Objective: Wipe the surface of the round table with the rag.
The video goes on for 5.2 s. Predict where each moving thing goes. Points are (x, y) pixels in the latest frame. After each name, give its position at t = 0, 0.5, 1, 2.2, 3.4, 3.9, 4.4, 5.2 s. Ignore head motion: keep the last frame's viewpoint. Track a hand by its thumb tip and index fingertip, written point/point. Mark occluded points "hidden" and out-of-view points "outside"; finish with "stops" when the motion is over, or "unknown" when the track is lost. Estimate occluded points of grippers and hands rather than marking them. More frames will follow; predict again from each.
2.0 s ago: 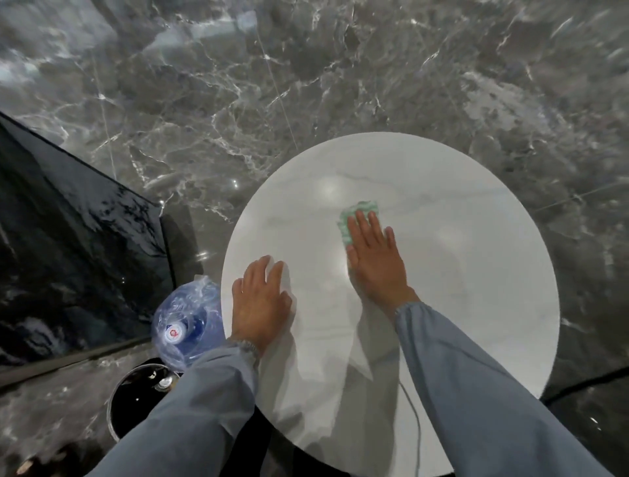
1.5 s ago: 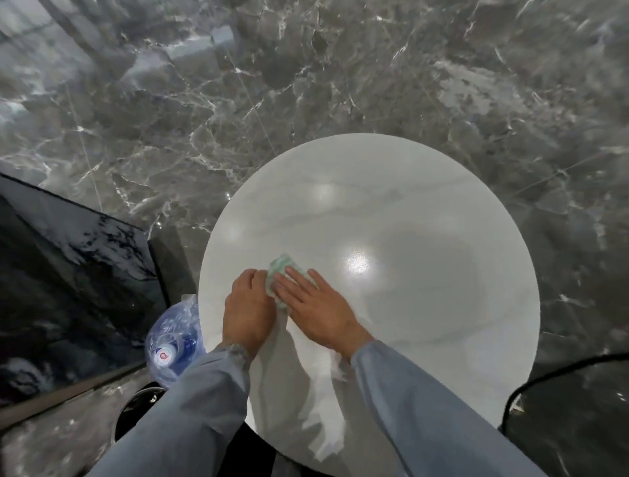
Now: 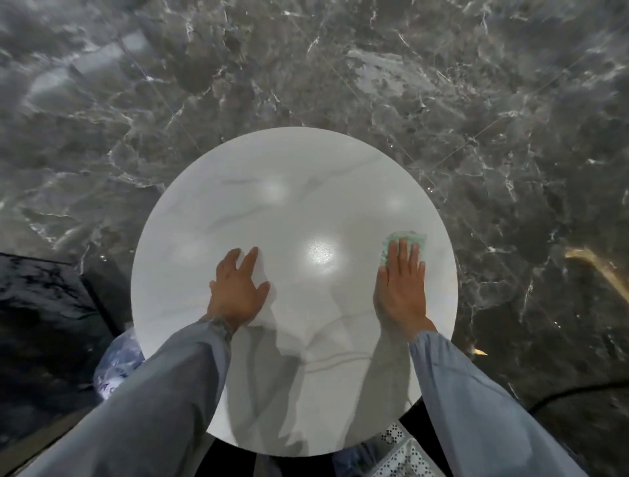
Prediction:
green and white wavy rag: (403, 250) (172, 319) (144, 330) (442, 270) (176, 367) (223, 359) (398, 320) (306, 380)
left hand: (265, 283)/(252, 251) (138, 360)/(136, 331) (123, 374)/(121, 348) (277, 342)/(270, 305) (166, 408)/(149, 373) (188, 415)/(189, 369) (254, 400)/(262, 359) (235, 425)/(242, 382)
right hand: (387, 268)/(397, 244) (171, 359)/(157, 331) (151, 368)/(133, 339) (429, 284)/(438, 261) (180, 412)/(168, 374) (227, 394)/(217, 360) (391, 347)/(396, 315) (300, 418)/(299, 380)

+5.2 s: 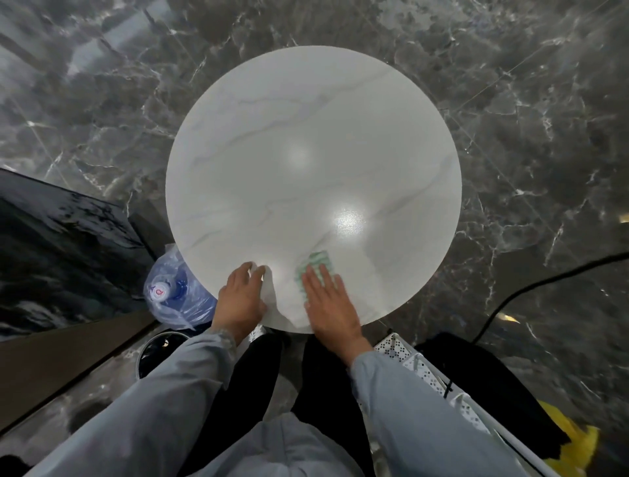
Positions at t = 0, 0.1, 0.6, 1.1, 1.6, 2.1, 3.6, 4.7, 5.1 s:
green and white wavy rag: (316, 271) (289, 286) (342, 277) (378, 278) (280, 278) (236, 220) (232, 75) (256, 144) (278, 87)
left hand: (255, 303)/(261, 272) (255, 309)/(260, 276) (266, 307)/(273, 282) (272, 305)/(277, 277) (244, 299)/(246, 267) (211, 292)/(202, 262) (206, 212)/(190, 189) (270, 198)/(236, 153) (255, 214)/(228, 188)
right hand: (310, 302)/(309, 271) (287, 321)/(281, 293) (340, 305)/(336, 275) (372, 307)/(375, 276) (280, 307)/(270, 283) (243, 246)/(229, 226) (234, 94)/(227, 74) (260, 174)/(249, 152) (273, 111)/(274, 91)

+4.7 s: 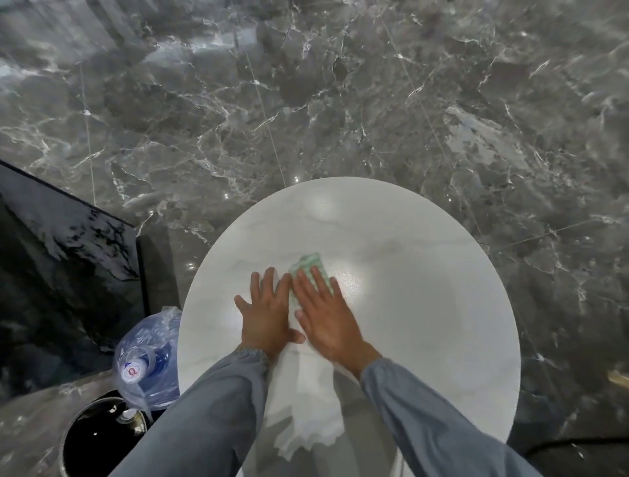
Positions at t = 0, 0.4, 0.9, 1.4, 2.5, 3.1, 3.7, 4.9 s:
green and white wavy rag: (310, 272) (353, 223) (308, 268) (504, 296) (464, 323) (365, 329) (264, 348) (266, 402)
left hand: (303, 338)/(285, 273) (280, 353)/(261, 309) (248, 352)/(256, 324) (286, 352)/(296, 322) (285, 366)/(290, 337) (251, 383)/(255, 351) (201, 404)/(204, 368) (222, 453)/(228, 412)
right hand: (302, 308)/(299, 277) (340, 247)/(347, 221) (304, 299)/(303, 270) (473, 305)/(492, 295) (449, 344)/(460, 321) (339, 358)/(355, 325) (256, 385)/(256, 350) (253, 447)/(258, 405)

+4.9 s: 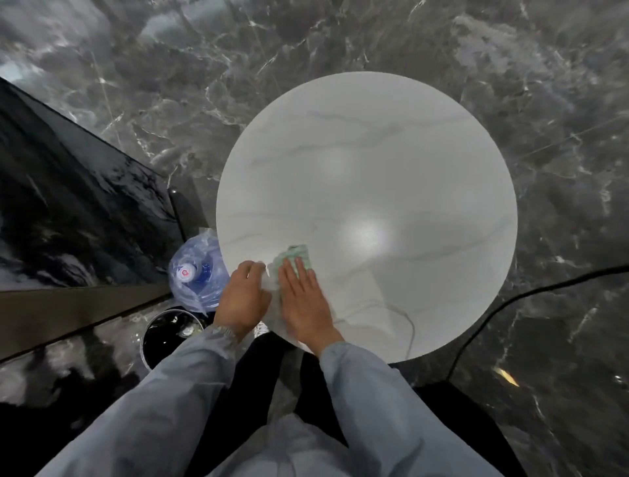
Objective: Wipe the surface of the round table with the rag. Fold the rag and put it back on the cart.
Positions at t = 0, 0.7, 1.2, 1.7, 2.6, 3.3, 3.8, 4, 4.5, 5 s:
green and white wavy rag: (292, 265) (422, 275) (386, 306) (287, 297) (267, 198) (283, 140) (298, 133) (319, 140) (419, 141) (616, 305)
left hand: (262, 297)/(262, 271) (280, 301)/(282, 273) (281, 316)/(283, 289) (260, 321)/(260, 296) (221, 171)/(238, 185) (276, 144)/(271, 132) (257, 125)/(276, 103) (273, 101)/(293, 101) (383, 69)/(404, 77) outside/(627, 232)
right hand: (285, 295)/(285, 268) (413, 297)/(421, 270) (382, 337)/(386, 302) (288, 329)/(280, 298) (286, 184)/(261, 178) (281, 141)/(283, 136) (337, 98)/(320, 94) (360, 110)/(347, 105) (488, 102)/(463, 89) outside

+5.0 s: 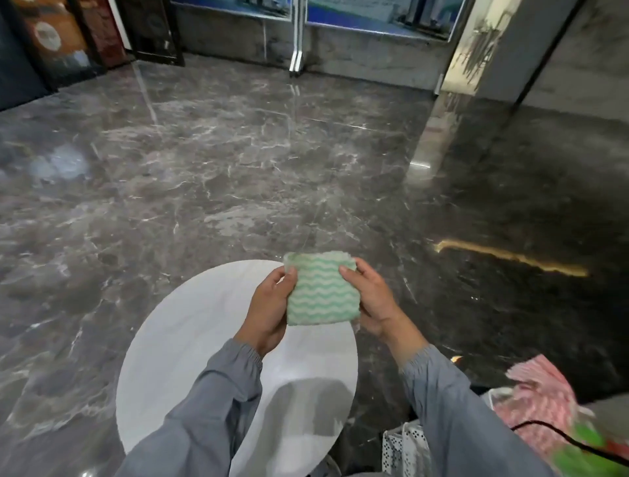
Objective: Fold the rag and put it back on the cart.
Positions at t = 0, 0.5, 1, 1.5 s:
green and white wavy rag: (321, 288) (445, 361) (526, 421) (537, 407)
left hand: (295, 268)/(305, 273) (427, 329)/(433, 335) (498, 399)/(498, 389) (526, 409)/(515, 404)
right hand: (337, 271)/(332, 266) (474, 355)/(469, 345) (566, 426)/(560, 418) (571, 435)/(593, 394)

